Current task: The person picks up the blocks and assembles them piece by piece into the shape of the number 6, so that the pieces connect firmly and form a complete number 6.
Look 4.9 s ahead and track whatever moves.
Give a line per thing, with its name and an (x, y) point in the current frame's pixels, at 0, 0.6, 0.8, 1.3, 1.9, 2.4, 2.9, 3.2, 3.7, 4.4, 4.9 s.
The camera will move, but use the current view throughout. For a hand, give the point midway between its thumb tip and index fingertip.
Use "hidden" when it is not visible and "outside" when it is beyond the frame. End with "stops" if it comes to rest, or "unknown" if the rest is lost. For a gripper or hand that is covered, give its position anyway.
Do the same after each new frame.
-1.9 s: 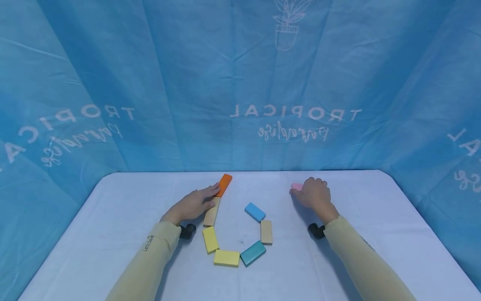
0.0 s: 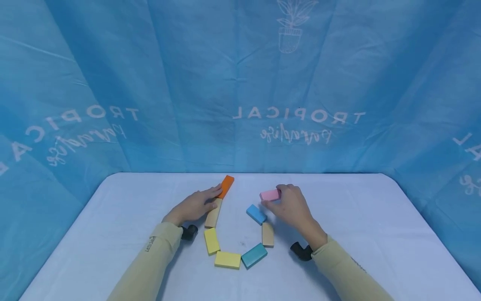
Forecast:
pink block: (270, 195) (255, 201) (250, 202) (240, 209) (234, 215) (229, 220) (226, 225) (224, 224) (227, 222) stops
right hand: (264, 196) (249, 202) (245, 204) (235, 209) (228, 215) (225, 221) (223, 226) (221, 225) (225, 218) (245, 210) (251, 210)

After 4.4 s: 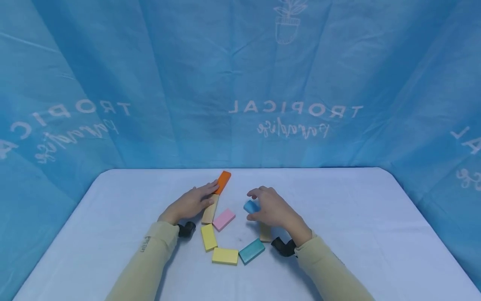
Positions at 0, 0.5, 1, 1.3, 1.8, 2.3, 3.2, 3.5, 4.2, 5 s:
light blue block: (252, 207) (252, 207) (253, 209) (252, 209) (249, 211) (245, 211) stops
right hand: (242, 206) (248, 206) (246, 209) (245, 209) (242, 211) (238, 212) (249, 203) (251, 211) (259, 227) (257, 228)

